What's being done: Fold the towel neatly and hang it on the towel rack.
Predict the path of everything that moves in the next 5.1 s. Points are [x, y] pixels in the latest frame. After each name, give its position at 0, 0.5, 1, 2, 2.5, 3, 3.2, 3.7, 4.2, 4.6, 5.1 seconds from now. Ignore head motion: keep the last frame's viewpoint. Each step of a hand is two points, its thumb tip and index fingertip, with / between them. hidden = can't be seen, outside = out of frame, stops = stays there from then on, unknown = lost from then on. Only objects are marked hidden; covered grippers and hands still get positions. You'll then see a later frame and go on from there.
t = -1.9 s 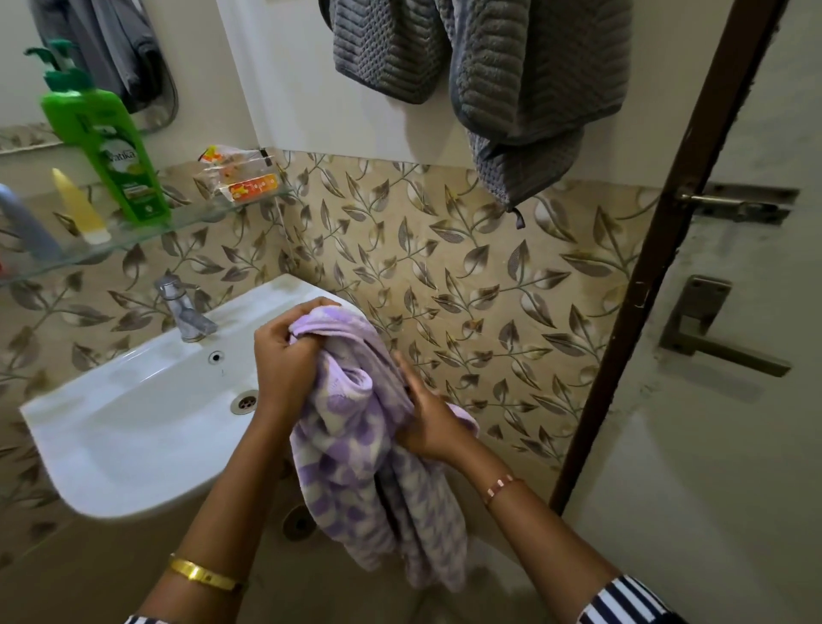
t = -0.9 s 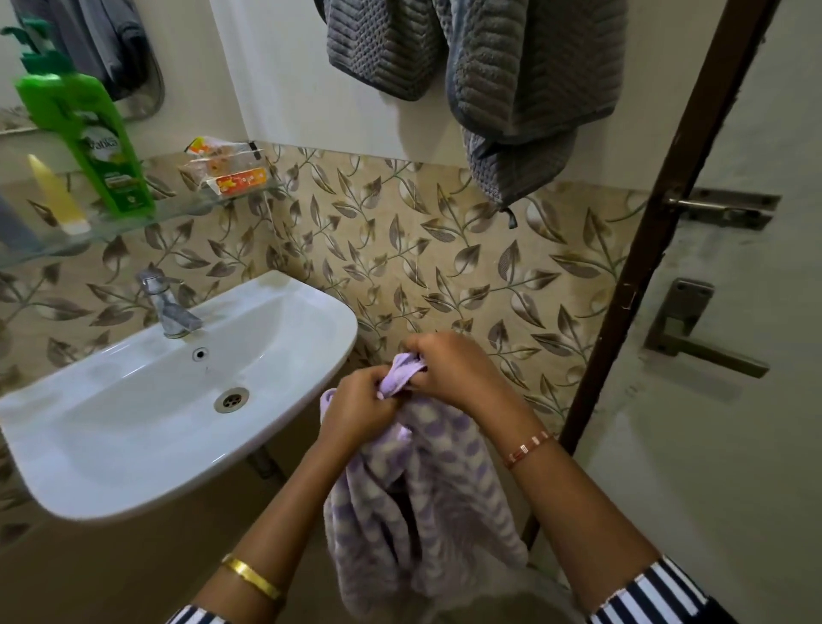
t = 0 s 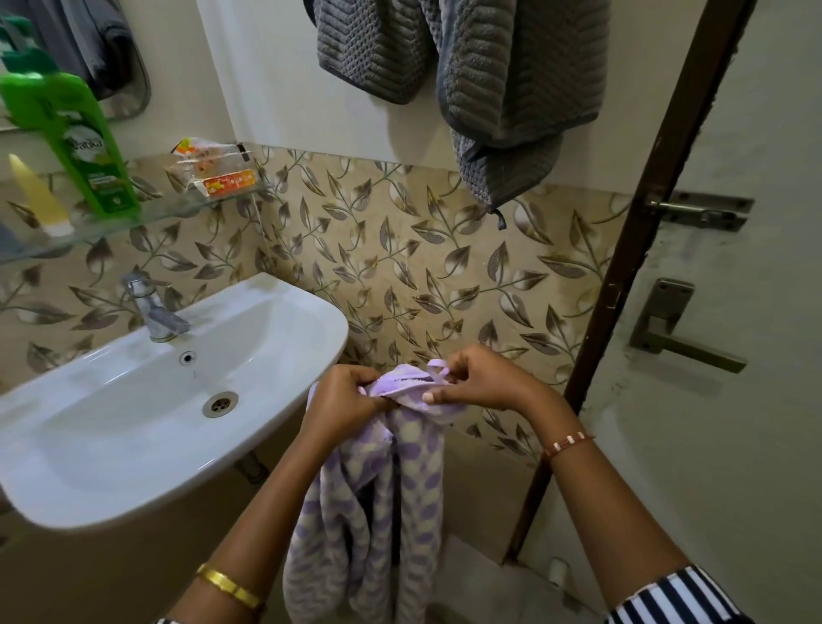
purple polka-dot towel: [372, 495] [400, 481] [423, 478] [397, 487] [401, 475] [371, 417] [374, 420] [388, 389] [357, 404] [375, 349] [355, 353]
left hand: [394, 398]/[391, 394] [296, 318]/[282, 375] [317, 337]/[351, 346] [386, 360]/[400, 366] [409, 374]/[413, 351] [318, 286]/[325, 271] [286, 293]/[294, 280] [249, 252]/[253, 249] [250, 269]/[249, 271] [212, 232]/[241, 238] [229, 202]/[265, 214]
right hand: [421, 398]/[455, 400] [482, 333]/[503, 341] [453, 323]/[452, 324] [402, 378]/[394, 372] [379, 347]/[391, 347] [439, 426]/[431, 388] [462, 347]/[459, 326] [435, 263]/[484, 274] [460, 287]/[481, 272] [464, 197]/[455, 194] [459, 178]/[455, 183]

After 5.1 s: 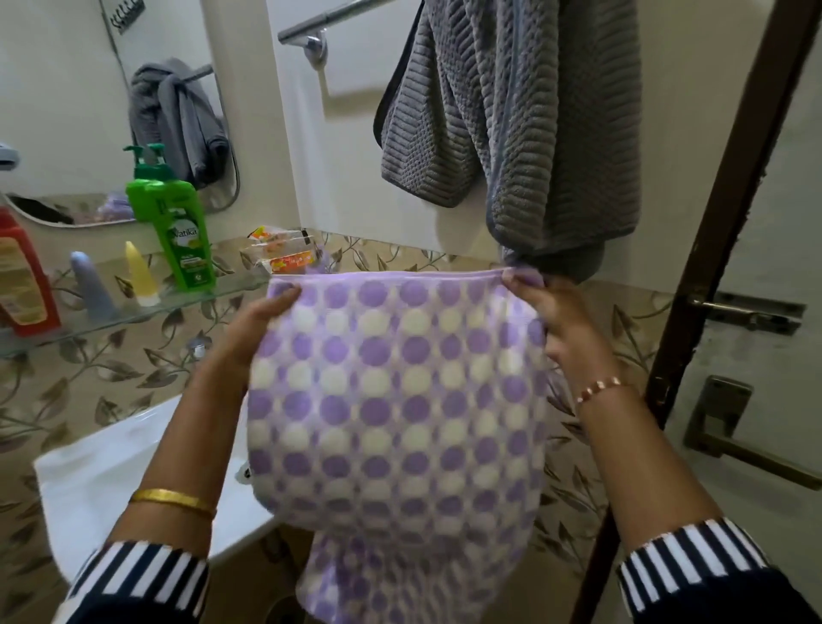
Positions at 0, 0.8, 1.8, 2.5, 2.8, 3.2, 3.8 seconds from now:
purple polka-dot towel: [398, 437] [440, 424] [379, 372] [343, 264] [330, 184] [315, 52] [335, 33]
left hand: [299, 292]/[328, 304] [464, 300]/[418, 256] [340, 269]/[333, 248] [336, 218]/[334, 208] [309, 111]/[326, 115] outside outside
right hand: [503, 277]/[498, 280] [419, 236]/[443, 230] [396, 240]/[409, 232] [341, 208]/[401, 129] [330, 263]/[342, 197] [311, 126]/[319, 52] outside

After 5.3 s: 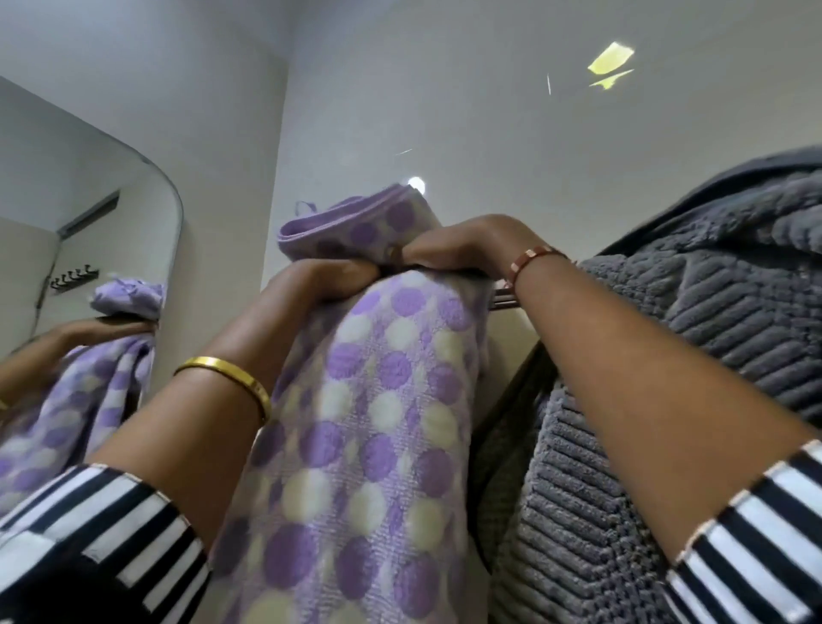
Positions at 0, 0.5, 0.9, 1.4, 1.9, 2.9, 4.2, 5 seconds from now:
purple polka-dot towel: [372, 412] [371, 420] [364, 459] [351, 464] [353, 483] [390, 516] [349, 507] [349, 507]
gray ribbed towel: [668, 425] [668, 425] [668, 425] [668, 425] [668, 425] [668, 425] [717, 491] [722, 495]
right hand: [405, 270]/[417, 286] [413, 230]/[421, 250] [508, 348]/[481, 316] [427, 371]/[459, 333] [428, 411]/[435, 395] [478, 515]/[467, 526] outside outside

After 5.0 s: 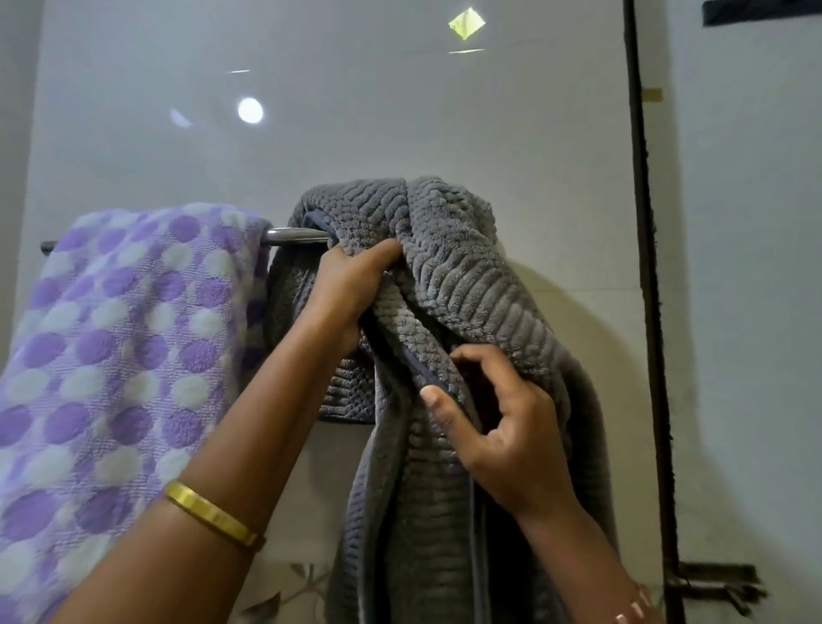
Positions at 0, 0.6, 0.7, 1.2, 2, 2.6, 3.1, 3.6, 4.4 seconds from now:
gray ribbed towel: [443, 386] [441, 408] [434, 409] [410, 395] outside hidden hidden hidden hidden
left hand: [405, 252]/[400, 250] [398, 326]/[403, 298] [395, 326]/[391, 296] [378, 344]/[383, 342] outside unknown
right hand: [422, 382]/[442, 362] [420, 267]/[467, 244] [381, 276]/[462, 233] [419, 395]/[521, 307] outside outside outside unknown

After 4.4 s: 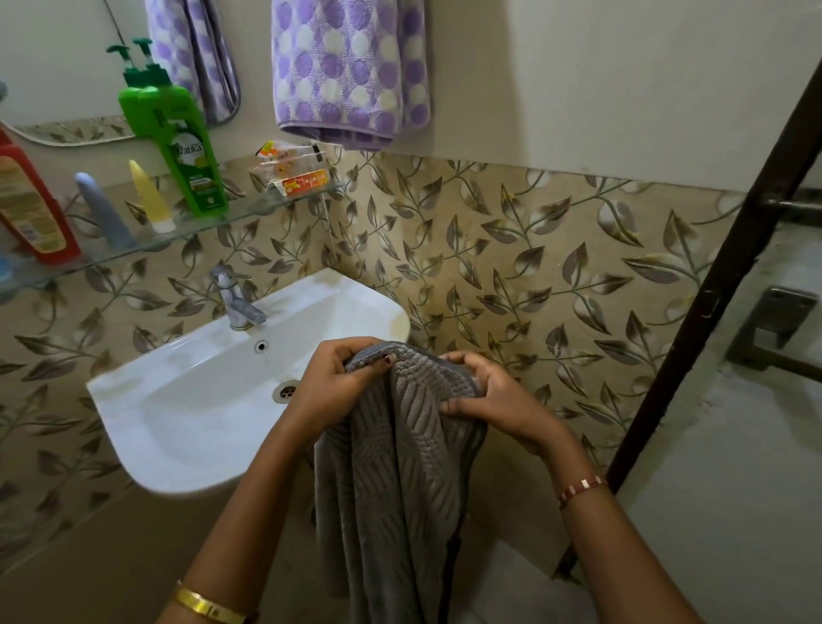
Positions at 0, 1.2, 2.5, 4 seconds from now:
gray ribbed towel: [396, 476] [454, 498] [422, 487] [437, 492]
left hand: [392, 354]/[406, 353] [398, 363]/[429, 378] [416, 333]/[425, 348] [430, 350]/[449, 373]
right hand: [437, 407]/[433, 367] [463, 378]/[453, 375] [439, 412]/[433, 376] [432, 359]/[432, 354]

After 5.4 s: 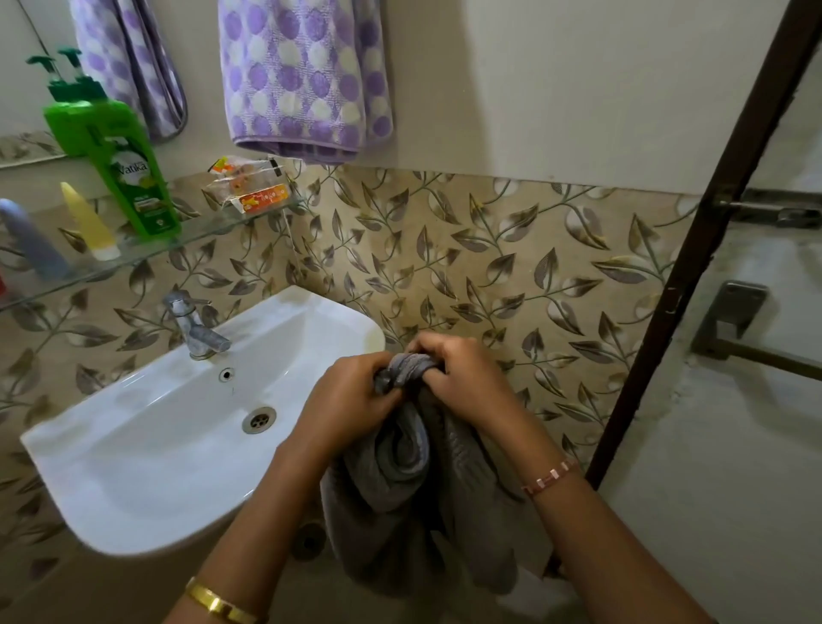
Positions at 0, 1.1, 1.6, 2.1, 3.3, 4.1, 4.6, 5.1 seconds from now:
gray ribbed towel: [417, 482] [368, 451] [442, 521] [451, 492] [454, 524] [418, 486] [397, 443] [400, 362]
left hand: [412, 383]/[417, 363] [302, 294]/[308, 261] [479, 433]/[469, 356] [445, 384]/[449, 378] [425, 388]/[434, 392] [380, 348]/[393, 336] [290, 307]/[299, 295] [235, 212]/[242, 194]
right hand: [421, 363]/[403, 355] [465, 454]/[458, 443] [439, 372]/[449, 380] [491, 356]/[484, 358] [434, 385]/[444, 391] [403, 395]/[407, 361] [472, 373]/[485, 351] [510, 193]/[514, 171]

